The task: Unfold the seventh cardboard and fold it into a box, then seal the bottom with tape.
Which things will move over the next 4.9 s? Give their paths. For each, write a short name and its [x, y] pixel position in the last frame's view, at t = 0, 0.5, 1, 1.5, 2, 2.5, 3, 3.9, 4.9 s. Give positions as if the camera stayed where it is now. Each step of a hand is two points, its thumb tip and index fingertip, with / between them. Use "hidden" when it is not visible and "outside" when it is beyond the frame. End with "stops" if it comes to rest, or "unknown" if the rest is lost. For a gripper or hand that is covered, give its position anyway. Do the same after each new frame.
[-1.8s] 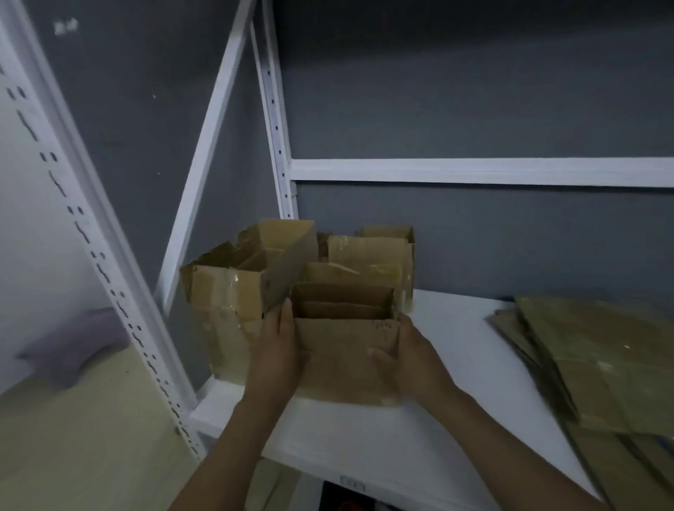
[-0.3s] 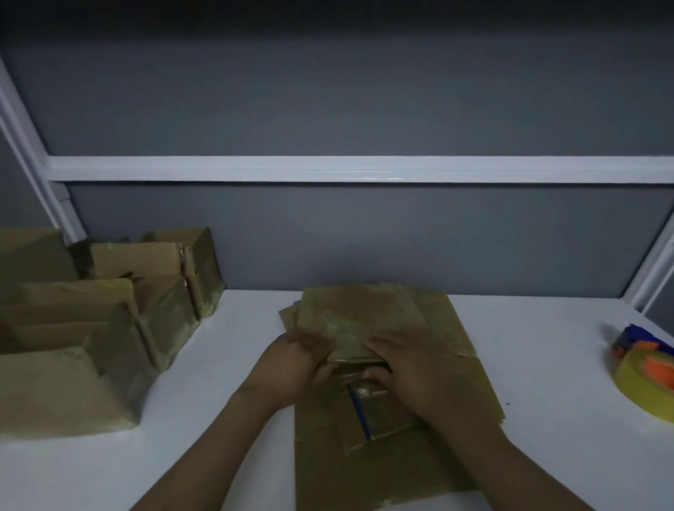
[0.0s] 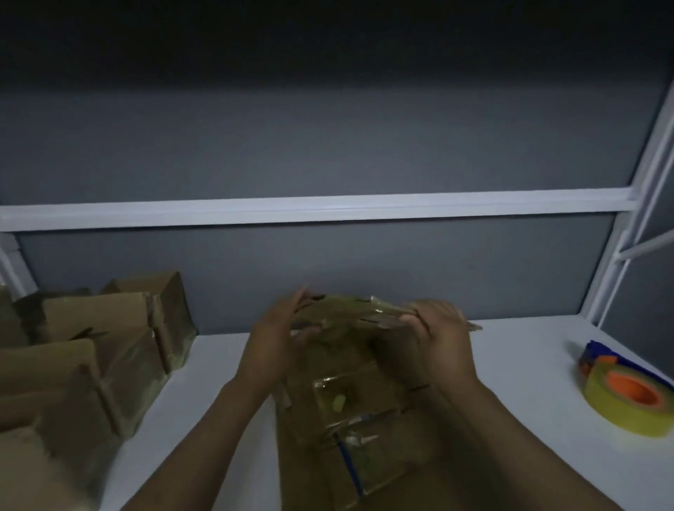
cardboard box with white label: [356, 313] [484, 265] [583, 312] [571, 330] [536, 322] [535, 330] [531, 331] [527, 336] [552, 340]
left hand: [318, 326]/[307, 290] [440, 260]/[421, 265] [570, 272]/[558, 281] [552, 288]/[541, 303] [468, 288]/[438, 260] [475, 291]/[447, 267] [465, 285]/[468, 293] [487, 288]/[459, 283] [573, 322]/[514, 300]
right hand: [405, 313]/[396, 316] [508, 257]/[523, 264] [590, 241]/[548, 250] [563, 288]/[552, 282] [562, 291]/[541, 286] [559, 320]/[548, 296] [546, 315]/[543, 276] [551, 323]/[537, 309] [560, 320]/[546, 299]

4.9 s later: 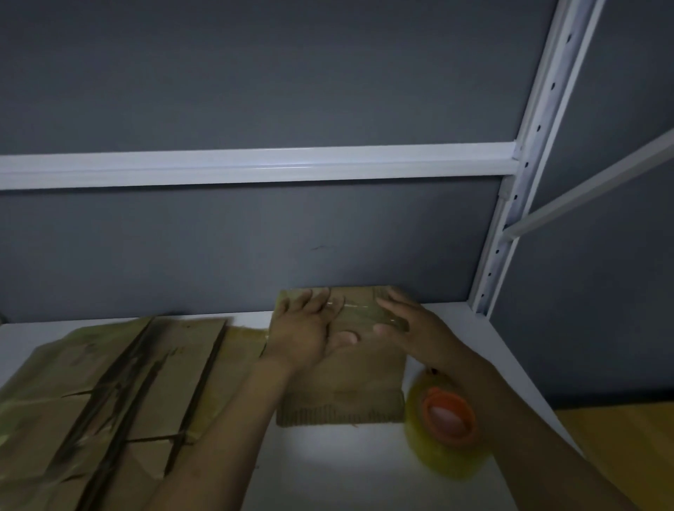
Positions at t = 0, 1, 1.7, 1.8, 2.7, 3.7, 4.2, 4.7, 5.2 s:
cardboard box with white label: [341, 356] [372, 374] [365, 358] [365, 358] [381, 358] [379, 362] [360, 361] [347, 362] [352, 356]
blue and orange tape dispenser: [447, 419] [421, 278] [397, 279] [396, 279] [419, 289] [402, 295] [428, 290] [435, 303] [493, 342]
left hand: [359, 336]/[341, 294] [371, 356]/[354, 311] [346, 252]/[348, 256] [335, 250]/[338, 256] [319, 296]/[317, 298] [357, 355]/[345, 274] [335, 360]/[329, 281] [388, 372]/[367, 293] [361, 351]/[367, 301]
right hand: [372, 325]/[376, 294] [428, 267]/[443, 244] [401, 287]/[390, 235] [404, 283]/[395, 229] [400, 300]/[380, 259] [370, 299]/[364, 277] [405, 293]/[390, 269] [401, 310]/[390, 286] [454, 329]/[445, 303]

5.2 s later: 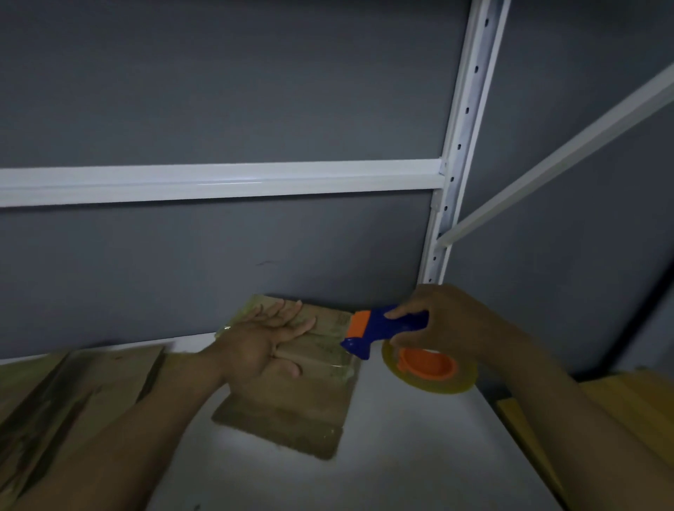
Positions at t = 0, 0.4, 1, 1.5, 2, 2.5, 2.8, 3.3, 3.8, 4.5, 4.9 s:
cardboard box with white label: [293, 374] [285, 371] [296, 379] [283, 385] [290, 387] [289, 376] [290, 371] [289, 368] [293, 371] [284, 370] [278, 381]
blue and orange tape dispenser: [416, 350] [392, 377] [427, 423] [438, 421] [449, 426] stops
left hand: [304, 368]/[311, 315] [335, 391]/[336, 312] [327, 407]/[338, 316] [334, 388]/[323, 308] [325, 396]/[326, 313] [325, 390]/[326, 307] [324, 390]/[327, 309] [326, 394]/[333, 314] [326, 395]/[333, 315] [324, 392]/[329, 312] [321, 393]/[315, 311]
right hand: [389, 338]/[382, 313] [372, 369]/[374, 340] [396, 417]/[397, 382] [424, 372]/[424, 365] [372, 376]/[373, 348] [361, 345]/[365, 326] [364, 345]/[357, 336] [383, 362]/[385, 355] [354, 328]/[344, 353] [348, 330]/[329, 333] [322, 347]/[329, 318]

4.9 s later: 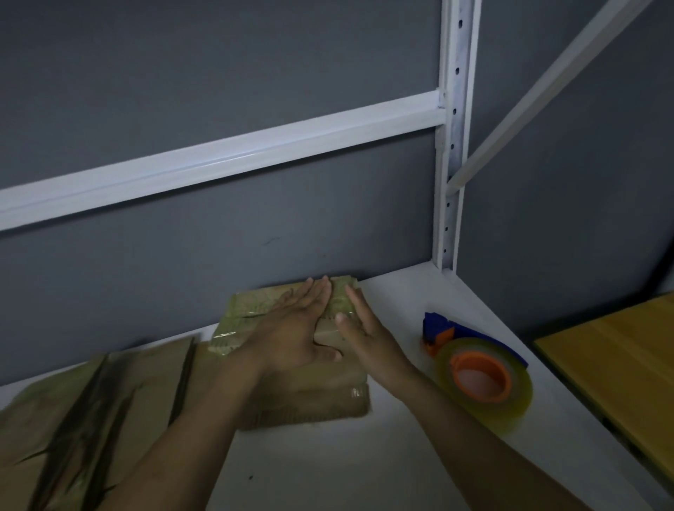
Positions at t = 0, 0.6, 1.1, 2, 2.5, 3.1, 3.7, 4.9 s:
cardboard box with white label: [295, 353] [294, 353] [323, 324] [322, 319] [322, 319] [322, 319] [313, 315] [333, 322]
blue and orange tape dispenser: [478, 371] [478, 371] [469, 377] [419, 292] [398, 279] [444, 294] [421, 335] [391, 355]
left hand: [346, 358]/[327, 279] [270, 325]/[262, 310] [335, 335]/[302, 303] [390, 322]/[368, 283] [348, 241]/[357, 251] [262, 296]/[260, 296] [277, 320]/[282, 337] [343, 378]/[324, 305]
right hand: [339, 313]/[342, 284] [326, 313]/[330, 306] [452, 343]/[456, 310] [412, 292]/[421, 236] [391, 290]/[385, 209] [423, 298]/[395, 248] [398, 332]/[370, 281] [391, 366]/[368, 319]

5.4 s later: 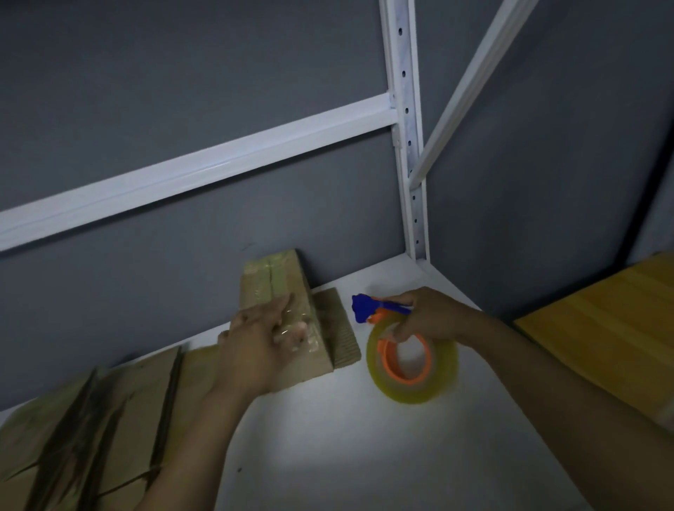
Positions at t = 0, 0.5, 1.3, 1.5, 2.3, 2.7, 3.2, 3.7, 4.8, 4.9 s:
cardboard box with white label: [286, 318] [284, 320] [275, 317] [275, 319] [262, 324] [256, 323] [261, 317] [268, 321] [267, 334] [265, 330]
blue and orange tape dispenser: [406, 348] [420, 357] stops
left hand: [304, 322]/[287, 292] [289, 305]/[282, 286] [289, 309]/[282, 287] [288, 306]/[280, 285] [264, 360]/[255, 324] [277, 332]/[255, 325] [258, 341]/[256, 318] [258, 287]/[250, 271] [250, 347]/[233, 317] [272, 359]/[253, 323]
right hand: [386, 340]/[377, 312] [330, 302]/[333, 297] [313, 289]/[309, 307] [314, 305]/[306, 338] [305, 343]/[291, 305] [279, 326]/[297, 314] [287, 338]/[288, 313] [305, 340]/[296, 313] [296, 294]/[308, 281] [286, 295]/[290, 280]

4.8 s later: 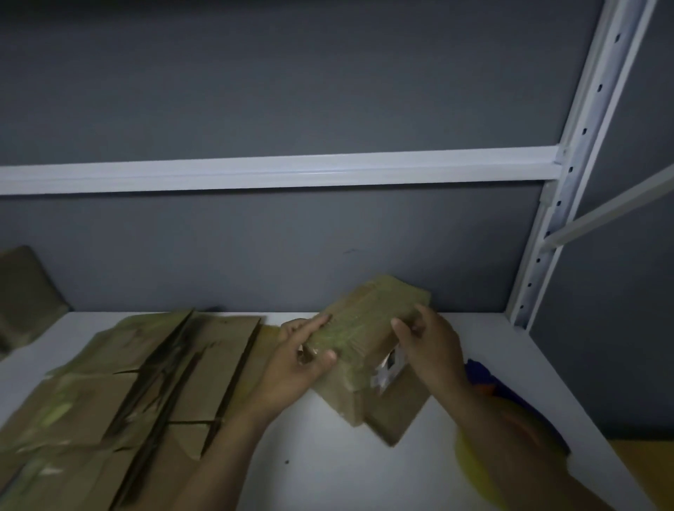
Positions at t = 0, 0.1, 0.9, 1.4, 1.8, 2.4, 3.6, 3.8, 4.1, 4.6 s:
cardboard box with white label: [369, 350] [367, 344] [393, 336] [393, 337] [393, 337] [393, 337] [374, 321] [378, 321] [380, 321] [392, 325]
blue and orange tape dispenser: [508, 432] [508, 432] [500, 428] [485, 348] [475, 352] [492, 335] [449, 363] [442, 366] [444, 368] [496, 389]
left hand: [342, 353]/[332, 317] [354, 373]/[348, 331] [393, 360]/[379, 320] [450, 371]/[442, 318] [404, 295]/[408, 302] [346, 315]/[348, 314] [370, 360]/[355, 329] [375, 364]/[340, 308] [385, 376]/[366, 312] [390, 376]/[379, 323]
right hand: [394, 318]/[406, 309] [387, 315]/[391, 302] [495, 409]/[498, 390] [487, 338]/[495, 268] [450, 347]/[456, 275] [469, 338]/[458, 281] [425, 362]/[418, 304] [420, 368]/[413, 308] [419, 366]/[413, 307] [470, 392]/[461, 332]

